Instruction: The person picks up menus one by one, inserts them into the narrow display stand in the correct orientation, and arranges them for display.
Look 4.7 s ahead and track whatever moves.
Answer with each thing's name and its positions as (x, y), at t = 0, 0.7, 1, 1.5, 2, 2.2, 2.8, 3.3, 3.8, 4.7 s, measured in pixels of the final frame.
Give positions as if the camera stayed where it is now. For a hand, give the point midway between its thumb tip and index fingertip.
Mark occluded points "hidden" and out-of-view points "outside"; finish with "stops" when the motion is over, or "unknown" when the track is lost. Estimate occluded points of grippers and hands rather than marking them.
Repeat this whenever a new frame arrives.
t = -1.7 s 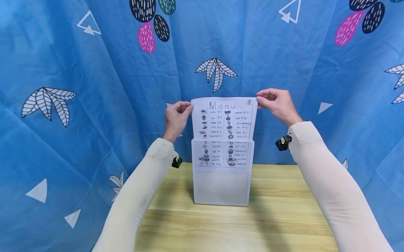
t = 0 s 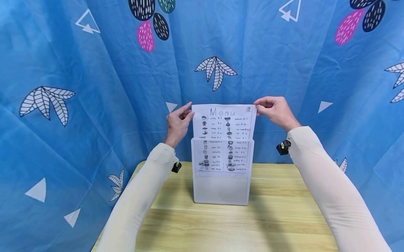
white paper menu sheet: (223, 142) (223, 145) (222, 146) (223, 148) (223, 149) (223, 150) (223, 153) (223, 154) (223, 156) (223, 160)
left hand: (190, 107) (190, 111) (190, 112) (191, 114) (191, 116) (191, 117) (191, 120) (192, 122) (192, 124) (192, 127)
right hand: (253, 106) (252, 109) (252, 110) (252, 112) (252, 115) (251, 116) (251, 118) (250, 120) (250, 123) (250, 127)

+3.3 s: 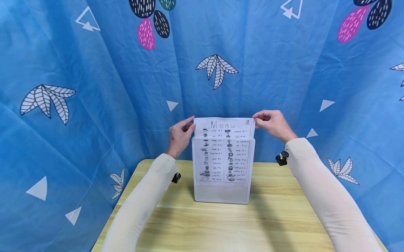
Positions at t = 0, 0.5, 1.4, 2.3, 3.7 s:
white paper menu sheet: (223, 153) (223, 155) (223, 159) (223, 162) (223, 167)
left hand: (192, 121) (192, 123) (192, 126) (192, 129) (193, 134)
right hand: (251, 119) (251, 122) (251, 126) (250, 129) (250, 134)

